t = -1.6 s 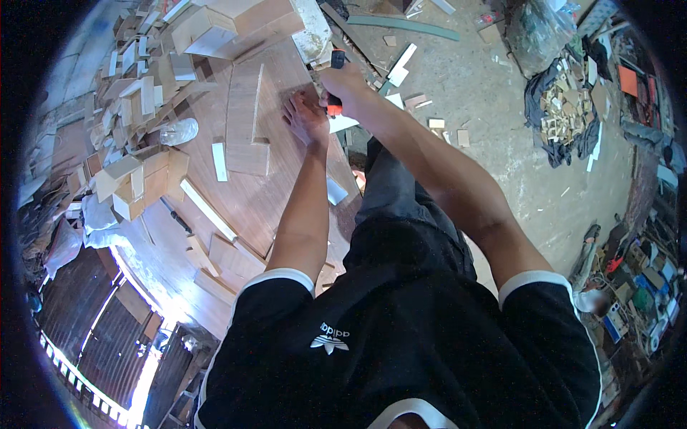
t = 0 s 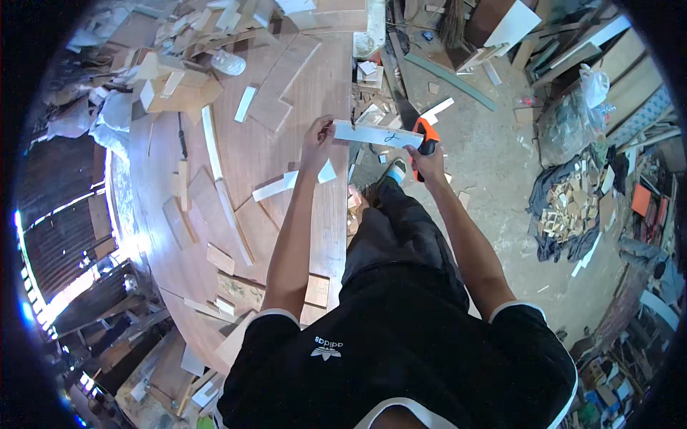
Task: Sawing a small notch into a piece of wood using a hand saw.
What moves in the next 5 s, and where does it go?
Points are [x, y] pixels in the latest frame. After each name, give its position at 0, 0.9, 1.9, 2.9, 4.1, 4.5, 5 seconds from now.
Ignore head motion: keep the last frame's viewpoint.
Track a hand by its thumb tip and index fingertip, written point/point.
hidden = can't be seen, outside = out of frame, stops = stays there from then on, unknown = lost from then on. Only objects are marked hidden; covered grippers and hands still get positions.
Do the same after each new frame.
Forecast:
hand saw with orange and black handle: [413, 120] [432, 200] [398, 223] [377, 191] [381, 192] [386, 195] [409, 201]
white-faced notched wood strip marked 2: [377, 135] [363, 247] [339, 278] [325, 250] [329, 249] [335, 248] [346, 245]
left hand: [334, 123]/[336, 120] [302, 265]/[301, 260] [285, 301]/[274, 284] [271, 275]/[266, 256] [288, 269]/[270, 248] [292, 270]/[276, 246] [297, 262]/[280, 234]
right hand: [407, 144]/[415, 145] [436, 232]/[449, 230] [414, 265]/[431, 247] [398, 220]/[413, 213] [397, 229]/[417, 215] [405, 226]/[423, 216] [421, 233]/[436, 227]

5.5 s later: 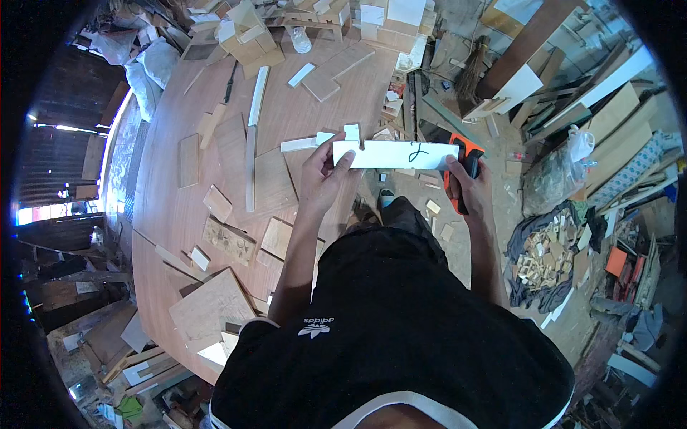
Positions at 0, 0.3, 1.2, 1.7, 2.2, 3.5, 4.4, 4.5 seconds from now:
hand saw with orange and black handle: [449, 139] [446, 139] [438, 138] [412, 159] [423, 174] [438, 144] [404, 135] [410, 135]
white-faced notched wood strip marked 2: [396, 156] [394, 155] [392, 161] [392, 182] [401, 185] [386, 139] [359, 119] [362, 118]
left hand: [352, 153]/[345, 134] [350, 155]/[344, 136] [343, 150]/[343, 135] [344, 149]/[348, 131] [379, 137]/[384, 120] [375, 133]/[391, 127] [374, 104]/[372, 102] [377, 104]/[375, 102]
right hand: [450, 159]/[456, 165] [447, 159]/[453, 164] [464, 146]/[452, 158] [423, 167]/[419, 167] [411, 187]/[415, 183] [419, 142]/[429, 149] [390, 131]/[396, 137] [400, 132]/[404, 138]

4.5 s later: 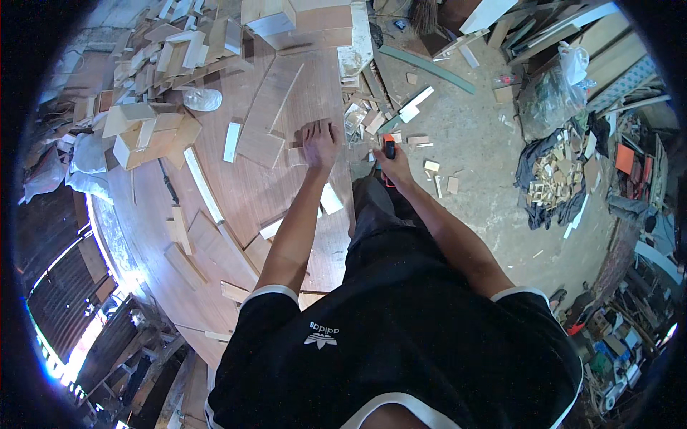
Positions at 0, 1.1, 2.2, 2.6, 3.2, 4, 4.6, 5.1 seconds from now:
hand saw with orange and black handle: [388, 148] [361, 119] [360, 103] [352, 99] [362, 107] [371, 108] [346, 103] [345, 100]
right hand: [374, 150]/[382, 152] [350, 134]/[353, 135] [343, 110]/[345, 120] [342, 113]/[343, 123] [348, 117]/[350, 124] [350, 114]/[352, 120] [341, 113]/[343, 119] [333, 116]/[336, 123]

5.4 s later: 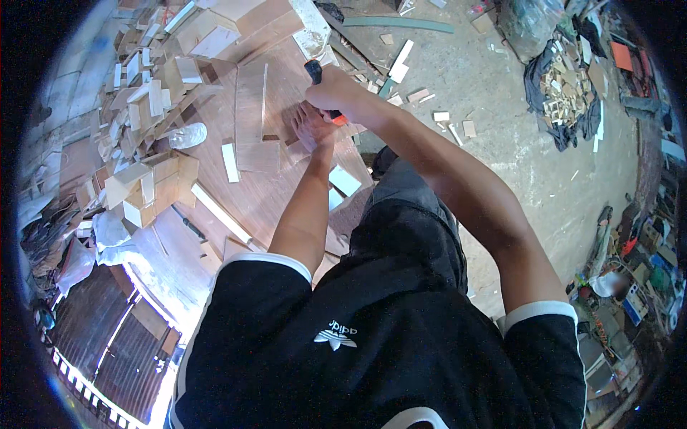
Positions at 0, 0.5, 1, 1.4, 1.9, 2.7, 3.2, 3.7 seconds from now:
hand saw with orange and black handle: [316, 75] [328, 77] [322, 82] [336, 77] [313, 80] [317, 76] [326, 74] [331, 76]
right hand: [310, 95]/[319, 99] [321, 90]/[323, 96] [318, 95]/[322, 102] [324, 88]/[327, 94] [311, 97]/[317, 99] [310, 90]/[316, 96] [317, 90]/[321, 94] [320, 88]/[324, 92]

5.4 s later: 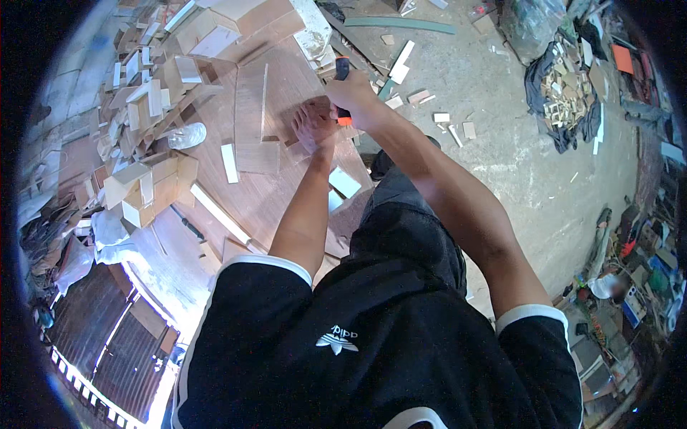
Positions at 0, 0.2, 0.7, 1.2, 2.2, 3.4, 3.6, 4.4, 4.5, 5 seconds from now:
hand saw with orange and black handle: [342, 75] [335, 71] [320, 75] [346, 73] [328, 76] [345, 84] [391, 54] [395, 104] [410, 102] [511, 188]
white-faced notched wood strip marked 2: [321, 139] [324, 136] [323, 138] [326, 137] [322, 138] [318, 139] [326, 139] [333, 140] [313, 142] [338, 152]
left hand: [332, 107]/[311, 104] [333, 106]/[310, 102] [335, 107]/[313, 101] [337, 107]/[309, 101] [338, 110]/[312, 101] [323, 109]/[307, 104] [321, 108]/[311, 101] [341, 141]/[334, 133] [332, 142]/[324, 134] [352, 142]/[335, 129]
right hand: [327, 87]/[331, 90] [321, 87]/[325, 90] [314, 92]/[322, 95] [326, 88]/[330, 94] [321, 90]/[326, 94] [339, 70]/[344, 74] [369, 59]/[376, 60] [363, 125]/[368, 116] [370, 119]/[376, 112] [464, 160]/[471, 155]

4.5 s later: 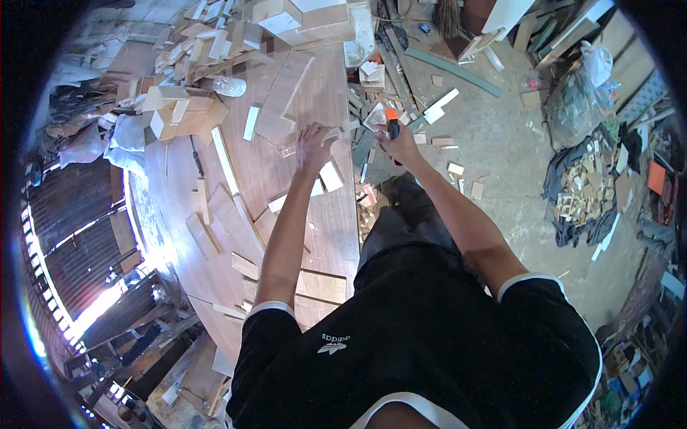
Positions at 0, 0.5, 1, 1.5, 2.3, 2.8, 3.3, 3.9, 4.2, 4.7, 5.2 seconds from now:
hand saw with orange and black handle: [391, 122] [427, 156] [370, 167] [325, 176] [325, 169] [281, 220] stops
white-faced notched wood strip marked 2: [320, 138] [331, 150] [318, 260] [304, 304] [279, 343] [267, 340] [278, 327] [295, 334] [304, 302] [303, 280] [311, 299]
left hand: [335, 145]/[332, 136] [344, 146]/[336, 131] [327, 257]/[310, 231] [304, 303]/[290, 290] [259, 338]/[278, 341] [248, 348]/[266, 335] [249, 348]/[271, 297] [257, 332]/[295, 311] [274, 295]/[303, 284] [281, 276]/[294, 265] [295, 307]/[306, 294]
right hand: [372, 137]/[381, 133] [431, 192]/[441, 192] [391, 231]/[385, 212] [344, 239]/[334, 223] [340, 232]/[324, 216] [279, 270]/[277, 266] [267, 337]/[246, 331] [290, 328]/[266, 333] [305, 303]/[277, 299] [296, 213]/[291, 210] [282, 172]/[283, 170]

